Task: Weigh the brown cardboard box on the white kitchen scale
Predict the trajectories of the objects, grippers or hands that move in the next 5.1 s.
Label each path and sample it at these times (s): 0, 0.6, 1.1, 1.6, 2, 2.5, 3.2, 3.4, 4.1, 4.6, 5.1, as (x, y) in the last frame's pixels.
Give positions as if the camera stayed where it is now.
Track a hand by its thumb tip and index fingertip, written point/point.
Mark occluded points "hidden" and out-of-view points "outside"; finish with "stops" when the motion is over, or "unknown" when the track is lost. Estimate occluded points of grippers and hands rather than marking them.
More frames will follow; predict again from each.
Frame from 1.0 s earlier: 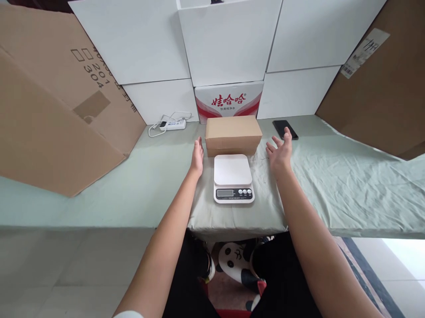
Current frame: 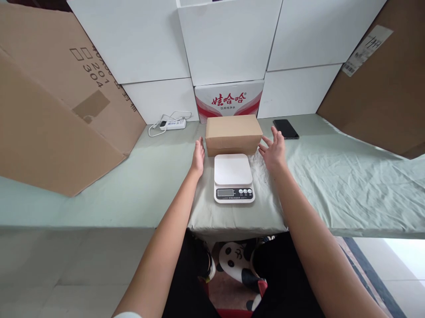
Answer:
small brown cardboard box: (233, 134) (233, 134) (233, 134) (233, 134) (233, 134) (233, 134) (232, 134) (233, 131) (241, 150) (239, 153) (238, 153)
left hand: (194, 139)/(201, 135) (196, 141)/(204, 136) (200, 140)/(208, 136) (197, 139)/(205, 136) (200, 140)/(208, 136) (200, 139)/(208, 136) (202, 140)/(209, 136) (201, 139)/(209, 133) (202, 170)/(208, 156) (202, 172)/(206, 157) (199, 171)/(197, 156)
right hand: (279, 130)/(272, 125) (274, 130)/(266, 127) (255, 151)/(261, 140) (260, 149)/(263, 141) (257, 151)/(260, 140) (276, 129)/(262, 129) (259, 132)/(251, 130) (261, 130)/(252, 126) (272, 168)/(283, 144) (271, 169)/(277, 147) unknown

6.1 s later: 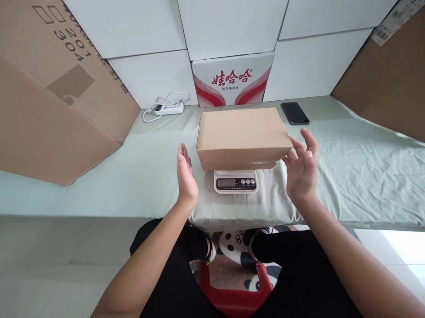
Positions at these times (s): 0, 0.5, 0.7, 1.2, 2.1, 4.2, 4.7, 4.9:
small brown cardboard box: (242, 139) (242, 139) (242, 139) (242, 139) (242, 139) (235, 110) (234, 117) (234, 117)
left hand: (176, 153)/(180, 140) (179, 153)/(185, 140) (181, 154)/(187, 141) (183, 153)/(189, 142) (187, 154)/(195, 141) unknown
right hand: (302, 150)/(299, 130) (301, 149)/(293, 131) (299, 149)/(291, 132) (299, 148)/(289, 133) (300, 148)/(289, 134) (260, 118)/(264, 104) (262, 117)/(262, 111) (264, 114)/(263, 111)

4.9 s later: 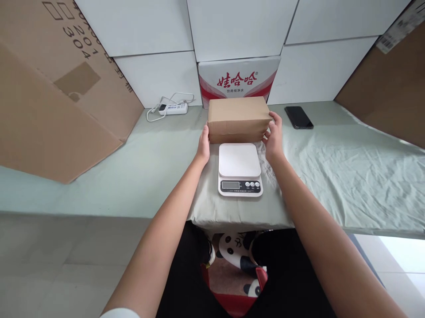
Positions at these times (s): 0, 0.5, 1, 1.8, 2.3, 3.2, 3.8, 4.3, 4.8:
small brown cardboard box: (239, 119) (239, 119) (239, 119) (239, 119) (240, 116) (246, 137) (249, 140) stops
left hand: (204, 122)/(215, 118) (188, 123)/(194, 118) (202, 127)/(205, 122) (207, 127)/(214, 122) (207, 126)/(213, 121) (200, 149)/(208, 147) (201, 152)/(208, 155) (200, 151)/(205, 150) (199, 151)/(204, 149)
right hand: (271, 117)/(268, 114) (282, 123)/(277, 123) (286, 126)/(281, 127) (267, 124)/(269, 116) (260, 126)/(269, 112) (277, 156)/(289, 132) (283, 160)/(293, 138) stops

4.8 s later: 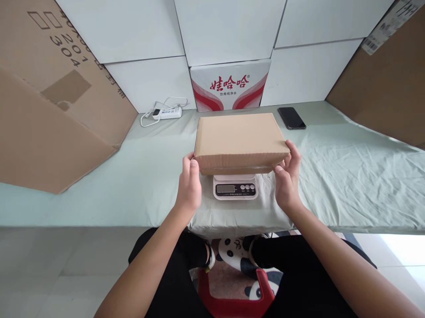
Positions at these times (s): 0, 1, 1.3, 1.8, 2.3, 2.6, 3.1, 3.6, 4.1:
left hand: (191, 157)/(198, 154) (178, 153)/(190, 147) (173, 151)/(190, 147) (173, 150)/(189, 151) (180, 150)/(186, 162) (175, 144)/(180, 170) (177, 144)/(183, 169) (185, 151)/(185, 169) (179, 148)/(179, 168)
right hand: (274, 165)/(284, 143) (286, 158)/(288, 138) (284, 156)/(286, 141) (285, 155)/(283, 143) (291, 152)/(286, 159) (290, 149)/(291, 173) (286, 146)/(293, 174) (277, 150)/(289, 171) (285, 149)/(294, 169)

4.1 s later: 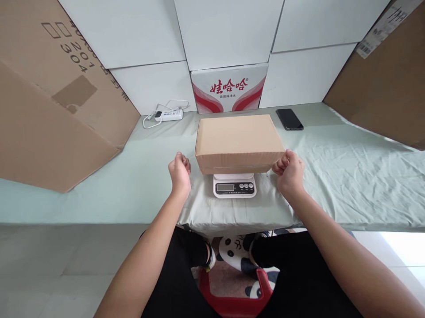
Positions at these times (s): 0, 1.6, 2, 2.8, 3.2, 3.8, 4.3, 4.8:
small brown cardboard box: (238, 144) (238, 144) (237, 141) (238, 117) (234, 123) (234, 125) (232, 119) (234, 136)
left hand: (181, 148)/(180, 167) (192, 157)/(201, 148) (192, 150)/(202, 149) (198, 128)/(205, 125) (202, 128)/(206, 126) (199, 131)/(203, 129) (201, 127)/(206, 123) (197, 148)/(195, 139)
right hand: (282, 148)/(291, 168) (283, 154)/(268, 143) (277, 149)/(271, 135) (270, 130)/(276, 109) (258, 129)/(263, 114) (260, 128)/(265, 115) (255, 130)/(262, 110) (264, 154)/(277, 126)

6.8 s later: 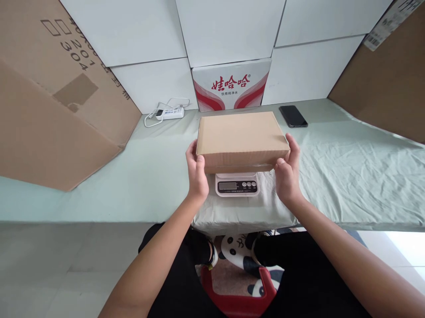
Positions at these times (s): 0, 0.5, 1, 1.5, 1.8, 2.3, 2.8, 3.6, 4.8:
small brown cardboard box: (241, 142) (241, 142) (241, 142) (241, 142) (241, 142) (237, 125) (236, 116) (234, 123) (241, 136)
left hand: (199, 152)/(196, 140) (193, 151)/(193, 139) (193, 152)/(194, 142) (194, 152)/(195, 142) (198, 152)/(198, 143) (198, 143)/(200, 126) (202, 128)/(205, 115) (206, 134)/(207, 127) (208, 159)/(204, 154)
right hand: (277, 159)/(286, 134) (281, 157)/(290, 133) (281, 156)/(288, 133) (281, 155)/(287, 132) (277, 157)/(282, 134) (277, 139)/(276, 114) (261, 125)/(265, 106) (261, 130)/(267, 117) (271, 157)/(283, 129)

